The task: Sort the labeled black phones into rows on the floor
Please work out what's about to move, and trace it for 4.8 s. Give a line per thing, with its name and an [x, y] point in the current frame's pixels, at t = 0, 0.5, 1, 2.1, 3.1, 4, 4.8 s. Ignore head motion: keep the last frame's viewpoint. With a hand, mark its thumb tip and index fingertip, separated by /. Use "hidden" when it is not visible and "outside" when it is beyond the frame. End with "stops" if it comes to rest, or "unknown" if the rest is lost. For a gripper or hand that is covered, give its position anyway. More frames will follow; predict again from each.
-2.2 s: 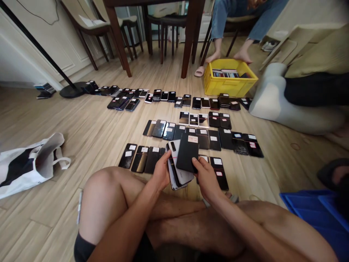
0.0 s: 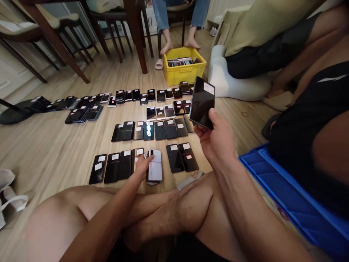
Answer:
rubber-banded phone stack with silver back: [154, 167] [154, 161] [160, 161] [155, 161] stops
left hand: [156, 155]/[151, 155] [154, 153]/[149, 145] [167, 154]/[163, 145] [161, 154]/[161, 149] [177, 175]/[181, 163] [178, 170]/[182, 160] [181, 166]/[181, 157]

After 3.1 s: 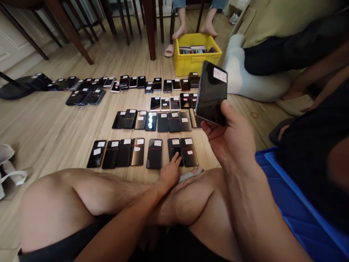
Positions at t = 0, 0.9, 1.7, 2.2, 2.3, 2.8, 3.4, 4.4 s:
left hand: [176, 168]/[181, 158] [177, 164]/[183, 155] [181, 160]/[182, 151] [169, 163]/[171, 152] [169, 163]/[171, 152] [198, 158]/[196, 145] [179, 158]/[182, 145] [181, 166]/[187, 156]

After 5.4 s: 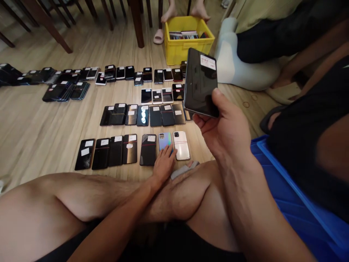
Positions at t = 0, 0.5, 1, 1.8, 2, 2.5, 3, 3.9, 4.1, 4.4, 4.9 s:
black phone with white label: [201, 82] [206, 80] stops
right hand: [214, 85]/[207, 91] [219, 85]/[210, 91] stops

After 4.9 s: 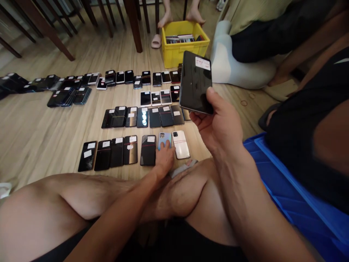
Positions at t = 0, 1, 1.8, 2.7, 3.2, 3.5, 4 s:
left hand: [171, 153]/[174, 151] [169, 152]/[173, 147] [191, 157]/[187, 141] unknown

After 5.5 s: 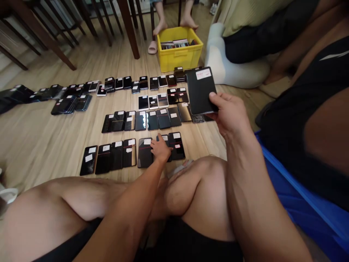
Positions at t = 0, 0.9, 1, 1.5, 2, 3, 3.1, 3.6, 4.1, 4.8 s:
black phone with white label: [202, 91] [197, 90] [195, 91] [195, 93] [142, 92] [142, 121] [143, 122] [145, 125] stops
phone with iridescent blue back: [164, 147] [178, 144] [180, 142] [180, 140] [128, 154] [129, 161] [129, 158] [128, 157] [128, 158] [131, 163]
white-backed phone with red rubber band: [177, 146] [177, 146] [177, 146] [185, 147] [148, 159] [140, 166] [139, 163] [137, 160] [138, 161] [140, 166]
left hand: [172, 148]/[158, 134] [184, 146]/[172, 136] [185, 146]/[174, 134] [184, 140]/[179, 136] [137, 145]/[142, 141] [130, 144]/[145, 143] [130, 144]/[143, 141] [132, 142]/[138, 141] [132, 143]/[139, 141] [136, 145]/[142, 145]
right hand: [209, 90]/[210, 100] [204, 92]/[205, 104] [203, 92]/[204, 104] [200, 94]/[201, 105] [145, 104]/[149, 105] [142, 122]/[148, 128] [143, 124]/[148, 129] [147, 126]/[149, 130] unknown

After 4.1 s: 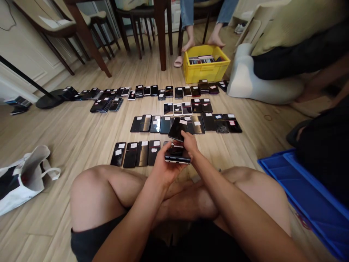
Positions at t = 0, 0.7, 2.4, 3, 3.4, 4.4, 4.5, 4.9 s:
phone with iridescent blue back: [177, 153] [179, 157] [185, 164] [178, 159] [175, 162] [180, 181] stops
white-backed phone with red rubber band: [178, 158] [180, 163] [182, 165] [180, 160] [178, 163] [185, 180] stops
left hand: [173, 142]/[179, 141] [175, 144]/[180, 144] [198, 165]/[178, 145] [181, 171]/[178, 148] [180, 168]/[177, 151] [176, 168]/[179, 165] [175, 166]/[179, 165] [176, 164]/[182, 167]

